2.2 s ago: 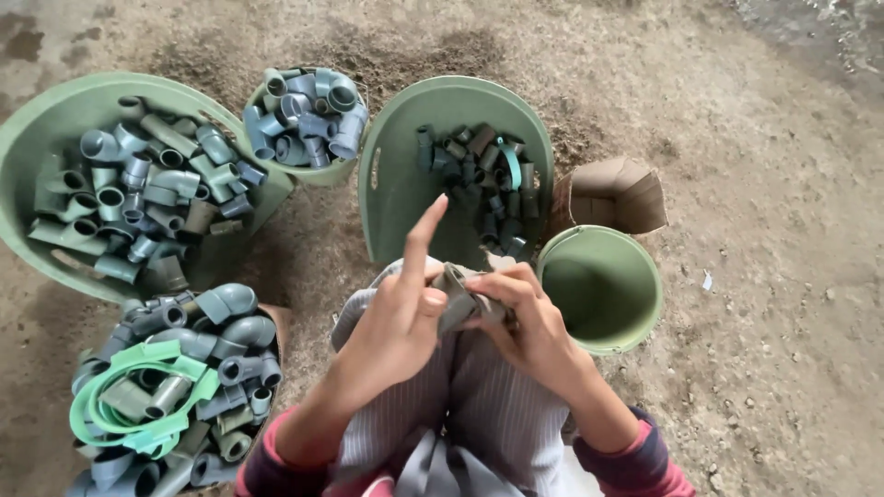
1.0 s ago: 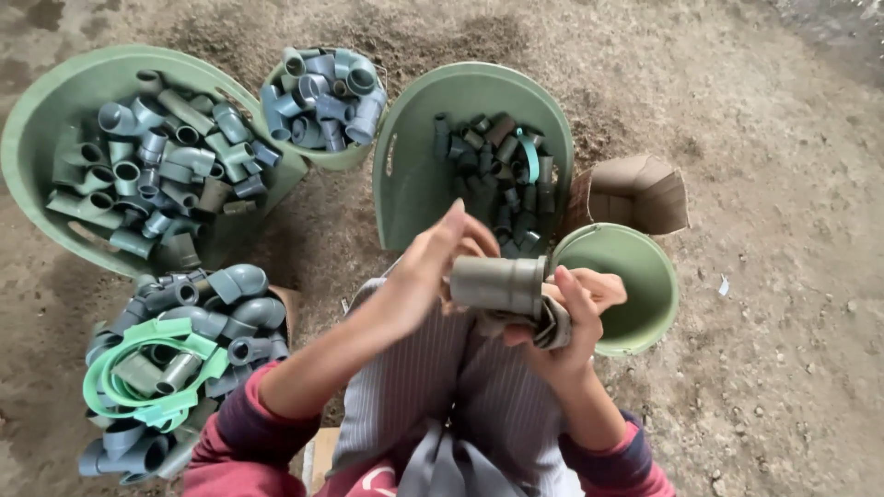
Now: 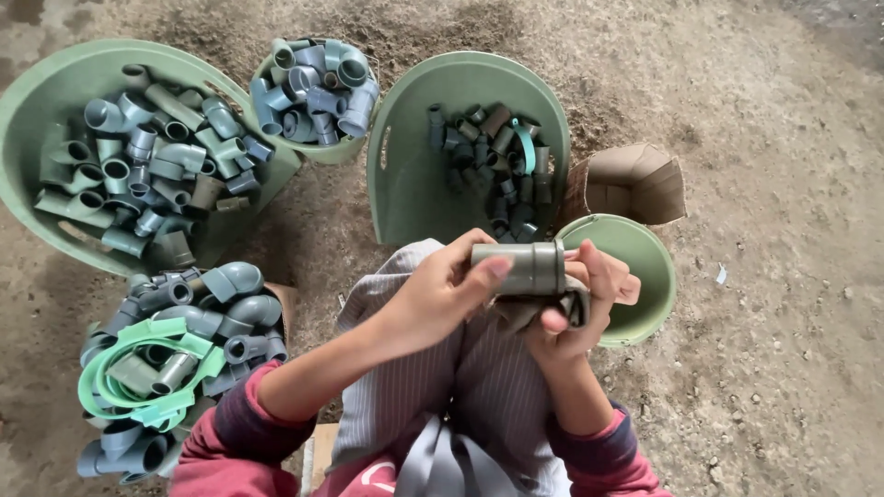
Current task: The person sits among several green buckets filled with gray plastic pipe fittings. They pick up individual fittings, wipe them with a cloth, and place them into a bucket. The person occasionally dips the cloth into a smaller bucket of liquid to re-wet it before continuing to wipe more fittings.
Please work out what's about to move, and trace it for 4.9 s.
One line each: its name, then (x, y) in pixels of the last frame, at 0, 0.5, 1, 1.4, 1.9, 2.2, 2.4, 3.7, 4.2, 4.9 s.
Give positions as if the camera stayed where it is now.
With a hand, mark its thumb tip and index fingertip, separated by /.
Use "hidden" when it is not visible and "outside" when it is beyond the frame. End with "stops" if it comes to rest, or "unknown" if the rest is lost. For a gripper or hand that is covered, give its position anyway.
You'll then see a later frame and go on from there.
gray-brown wiping cloth: (541, 309) (546, 283) (521, 291) (483, 282) (454, 298) (460, 317) (424, 302) (447, 273) (451, 311) (531, 305)
large gray-green flanged pipe fitting: (518, 268) (527, 258) (524, 245) (515, 249) (435, 253) (454, 293) (454, 273) (457, 315) (503, 294) (491, 261)
left hand: (502, 264)/(503, 268) (505, 298)/(519, 244) (511, 345)/(493, 231) (449, 259)/(471, 200) (426, 274)/(399, 228) (440, 340)/(450, 249) (415, 270)/(435, 229) (437, 280)/(489, 242) (469, 335)/(463, 253) (495, 310)/(461, 238)
right hand: (555, 331)/(596, 246) (577, 259)/(583, 199) (562, 277)/(595, 218) (527, 291)/(570, 260) (491, 334)/(526, 280) (493, 322)/(519, 237) (461, 347)/(417, 321) (488, 386)/(477, 364) (532, 310)/(563, 292) (555, 296)/(592, 251)

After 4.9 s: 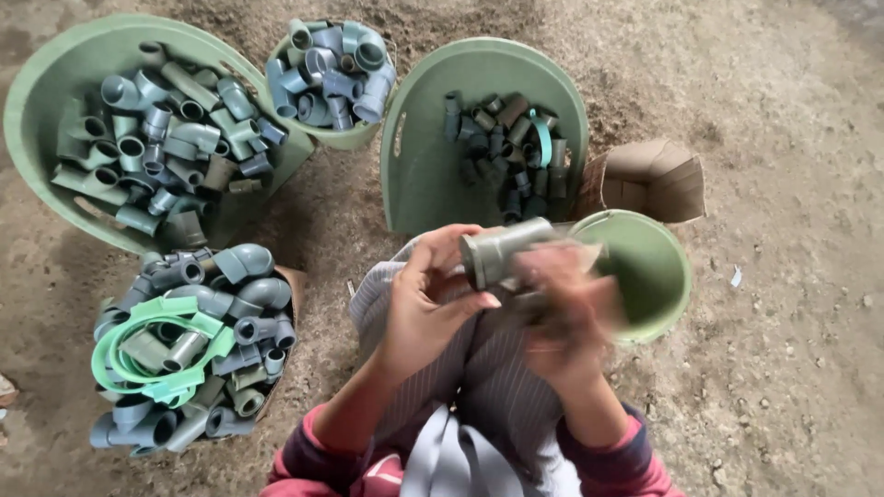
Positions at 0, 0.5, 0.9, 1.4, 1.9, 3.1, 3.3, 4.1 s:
gray-brown wiping cloth: (546, 297) (525, 263) (559, 272) (538, 281) (535, 301) (577, 257) (537, 244) (498, 173)
large gray-green flanged pipe fitting: (506, 251) (482, 275) (510, 271) (507, 282) (552, 234) (599, 301) stops
left hand: (508, 300)/(476, 227) (506, 314)/(468, 248) (503, 307)/(479, 256) (490, 307)/(514, 278) (567, 264)/(547, 199) (586, 237)/(569, 241) (511, 151)/(512, 155) (481, 129)/(470, 115)
right hand: (571, 288)/(612, 244) (495, 331)/(480, 266) (616, 246)/(592, 205) (550, 226)/(524, 215) (556, 242)/(541, 239) (571, 254)/(585, 236) (541, 224)/(539, 224) (491, 147)/(501, 151)

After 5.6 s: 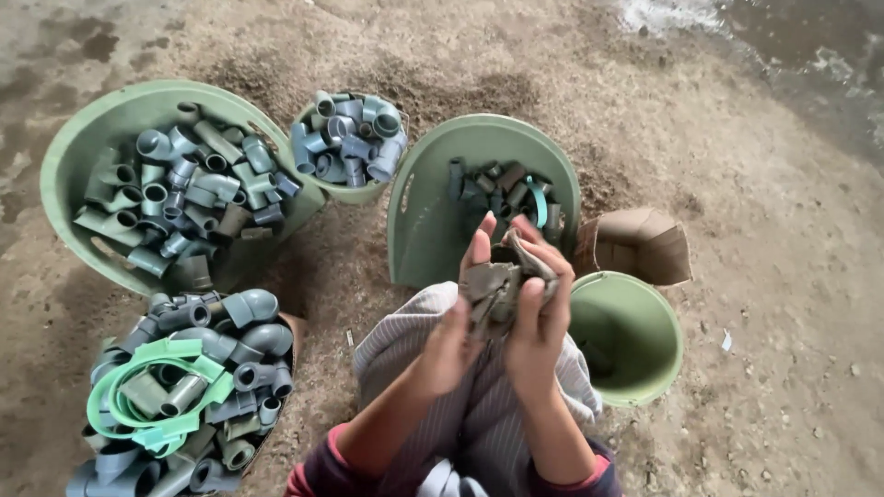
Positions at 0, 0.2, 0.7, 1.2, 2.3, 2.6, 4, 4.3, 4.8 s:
gray-brown wiping cloth: (497, 290) (480, 274) (472, 289) (478, 290) (491, 307) (495, 305) (483, 311) (503, 316) (476, 309)
small olive-gray pipe fitting: (501, 260) (477, 258) (473, 287) (482, 299) (467, 314) (473, 309) (454, 294) (472, 309) (448, 331)
left hand: (466, 284)/(483, 227) (479, 290)/(449, 222) (455, 302)/(437, 241) (484, 361)/(510, 307) (438, 296)/(461, 259) (471, 331)/(463, 292) (451, 322)/(440, 268) (467, 331)/(467, 281) (431, 327)/(448, 286)
right hand: (535, 278)/(520, 241) (487, 314)/(492, 269) (496, 317)/(498, 291) (509, 312)/(502, 284) (485, 343)/(482, 336) (503, 335)/(502, 307) (481, 341)/(482, 323) (509, 324)/(507, 309) (478, 318)/(476, 306)

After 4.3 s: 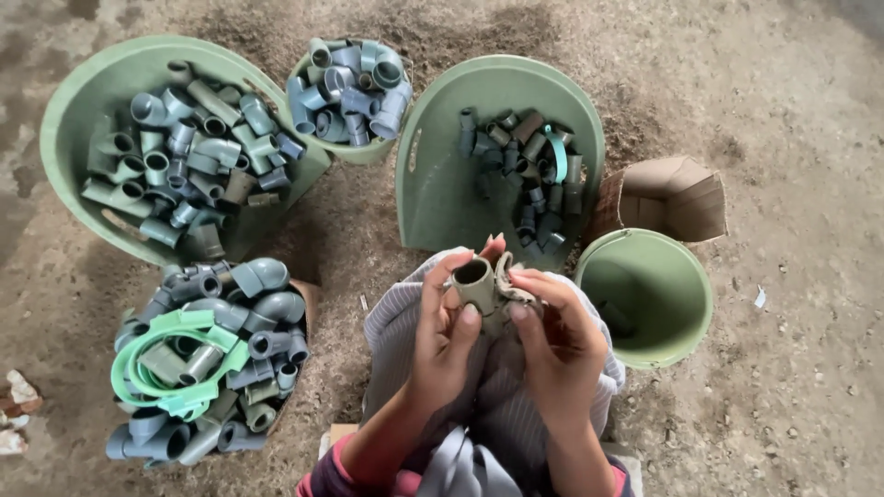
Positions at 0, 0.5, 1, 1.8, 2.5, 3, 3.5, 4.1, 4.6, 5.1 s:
gray-brown wiping cloth: (511, 293) (481, 285) (492, 315) (482, 323) (468, 311) (486, 313) (487, 326) (468, 319) (482, 333) (476, 302)
small olive-gray pipe fitting: (475, 286) (449, 311) (460, 328) (454, 307) (450, 291) (462, 295) (461, 319) (447, 299) (455, 296) (451, 309)
left hand: (469, 312)/(470, 255) (428, 308)/(448, 261) (438, 321)/(450, 244) (443, 296)/(468, 240) (433, 281)/(461, 246) (436, 301)/(470, 260) (441, 321)/(472, 266) (427, 293)/(459, 244) (424, 290)/(458, 250) (447, 294)/(470, 243)
right hand: (517, 302)/(515, 285) (482, 295)/(481, 282) (491, 306)/(493, 291) (484, 314)/(491, 299) (469, 336)/(468, 326) (486, 324)/(492, 306) (495, 314)/(495, 301) (480, 340)/(465, 338) (489, 309)/(487, 294) (481, 310)/(481, 294)

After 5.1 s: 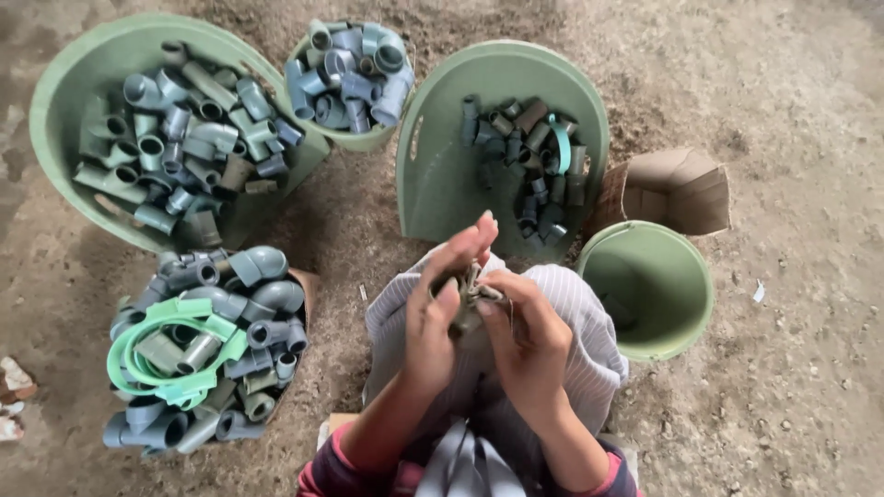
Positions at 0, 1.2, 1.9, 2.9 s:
gray-brown wiping cloth: (481, 294) (497, 294) (487, 302) (495, 305)
small olive-gray pipe fitting: (456, 301) (459, 293) (467, 281) (467, 307)
left hand: (453, 286)/(477, 235) (474, 299)/(480, 240) (446, 267)/(487, 247) (434, 289)/(500, 276)
right hand: (486, 302)/(486, 286) (496, 297)/(494, 284) (494, 302)/(495, 287) (496, 338)/(489, 327)

